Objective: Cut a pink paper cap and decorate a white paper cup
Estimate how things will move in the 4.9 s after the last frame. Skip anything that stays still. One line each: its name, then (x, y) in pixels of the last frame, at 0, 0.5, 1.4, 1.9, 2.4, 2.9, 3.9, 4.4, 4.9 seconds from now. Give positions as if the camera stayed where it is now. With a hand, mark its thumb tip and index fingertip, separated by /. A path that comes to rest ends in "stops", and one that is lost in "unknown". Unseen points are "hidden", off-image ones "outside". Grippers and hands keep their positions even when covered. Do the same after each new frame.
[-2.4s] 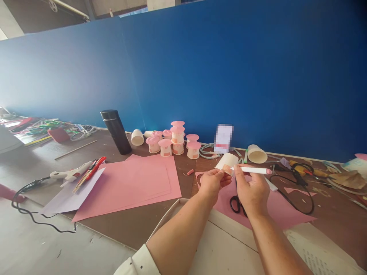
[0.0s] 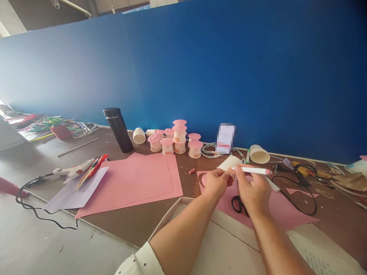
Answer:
white paper cup with a pink drawing: (231, 163) (230, 163) (229, 162) (229, 161) (228, 160) (226, 157) (225, 157) (228, 158) (231, 160)
white marker with a pink end: (251, 170) (251, 169) (257, 170) (249, 169) (264, 173) (255, 174) (260, 173) (257, 173) (257, 172)
left hand: (233, 169)/(233, 177) (232, 169)/(232, 177) (224, 167)/(226, 170) (227, 167)/(228, 171) (222, 167)/(225, 167) (222, 165)/(224, 166) (222, 165)/(224, 166) (225, 164)/(227, 168) (230, 165)/(231, 170)
right hand: (237, 167)/(237, 167) (236, 167)/(237, 167) (240, 167)/(240, 166) (235, 168)/(235, 167) (246, 166)/(246, 164) (239, 168)/(239, 164) stops

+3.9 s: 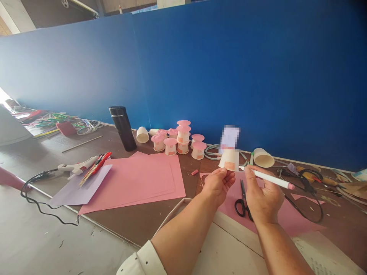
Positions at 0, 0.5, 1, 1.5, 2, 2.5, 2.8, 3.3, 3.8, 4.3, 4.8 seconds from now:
white paper cup with a pink drawing: (230, 160) (233, 161) (236, 163) (236, 163) stops
left hand: (226, 167)/(229, 168) (230, 167)/(232, 171) (235, 168)/(235, 173) (237, 169)/(238, 175) (238, 170)/(238, 177) (237, 170)/(238, 176) (237, 170)/(238, 176) (238, 170)/(238, 178) (236, 170)/(236, 176) (237, 170)/(238, 178) (239, 170)/(238, 179)

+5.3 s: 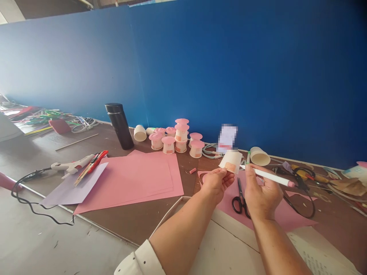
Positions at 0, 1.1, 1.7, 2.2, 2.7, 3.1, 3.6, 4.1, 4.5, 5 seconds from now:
white marker with a pink end: (268, 176) (259, 175) (255, 174) (253, 174) (251, 174) (252, 173) (255, 174) (254, 174) (252, 173) (259, 174)
left hand: (227, 168)/(228, 169) (224, 167)/(227, 167) (226, 166)/(229, 168) (230, 166)/(232, 168) (232, 167)/(234, 169) (233, 168)/(235, 171) (228, 165)/(230, 168) (229, 166)/(231, 169) (231, 165)/(232, 169) (222, 166)/(227, 166)
right hand: (249, 167)/(250, 165) (243, 168)/(243, 166) (239, 168)/(240, 166) (238, 168)/(236, 166) (236, 168)/(234, 166) (236, 168)/(236, 167) (240, 168)/(240, 167) (239, 168)/(238, 167) (236, 169)/(235, 167) (242, 168)/(243, 167)

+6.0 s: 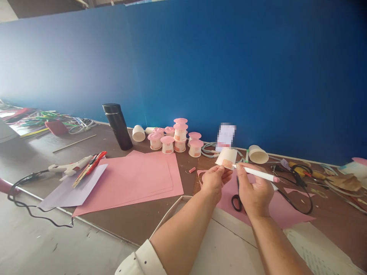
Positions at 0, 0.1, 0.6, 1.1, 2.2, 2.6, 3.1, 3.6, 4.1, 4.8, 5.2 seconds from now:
white paper cup with a pink drawing: (227, 158) (227, 158) (228, 158) (228, 159) (228, 160) (231, 156) (241, 160) (236, 159) (230, 161) (227, 162) (232, 166)
white marker with a pink end: (256, 173) (260, 173) (254, 171) (259, 173) (266, 175) (268, 180) (265, 180) (260, 181) (254, 179) (264, 173) (265, 174)
left hand: (225, 163)/(227, 166) (225, 164)/(227, 166) (225, 164)/(228, 166) (224, 165)/(227, 166) (222, 166)/(225, 166) (226, 164)/(227, 166) (235, 169)/(240, 171) (229, 160)/(242, 166) (214, 158)/(233, 168) (221, 157)/(227, 165) (228, 161)/(229, 171)
right hand: (240, 166)/(240, 165) (242, 166)/(243, 164) (238, 167)/(239, 166) (243, 166)/(242, 164) (249, 165)/(250, 162) (253, 166)/(253, 167) (248, 166)/(248, 166) (241, 167)/(242, 169) (236, 169)/(236, 171) (254, 165)/(256, 155) (252, 165)/(250, 162)

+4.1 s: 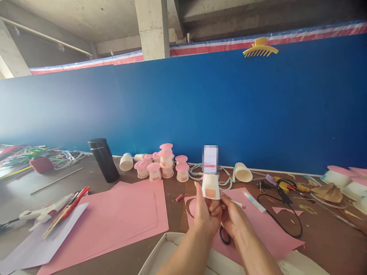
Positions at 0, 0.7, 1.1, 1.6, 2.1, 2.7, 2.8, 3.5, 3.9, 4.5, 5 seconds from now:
white paper cup with a pink drawing: (210, 186) (208, 187) (212, 191) stops
white marker with a pink end: (236, 203) (239, 198) (239, 199) (241, 197) (241, 197) (241, 197) (241, 196) (241, 197) (240, 196) (240, 197) (237, 196)
left hand: (196, 184)/(213, 193) (201, 183)/(208, 190) (207, 186)/(212, 196) (214, 189)/(219, 199) (214, 189)/(220, 200) (214, 189)/(220, 200) (212, 189)/(221, 200) (213, 188)/(220, 200) (212, 188)/(220, 201) (211, 188)/(219, 202) (211, 188)/(220, 198)
right hand: (218, 193)/(220, 195) (229, 190)/(230, 178) (226, 191)/(226, 186) (226, 190)/(226, 189) (226, 189)/(227, 188) (227, 190)/(228, 188) (227, 189)/(227, 188) (227, 190)/(227, 189) (226, 190)/(227, 189) (225, 190)/(226, 190) (223, 192)/(224, 191)

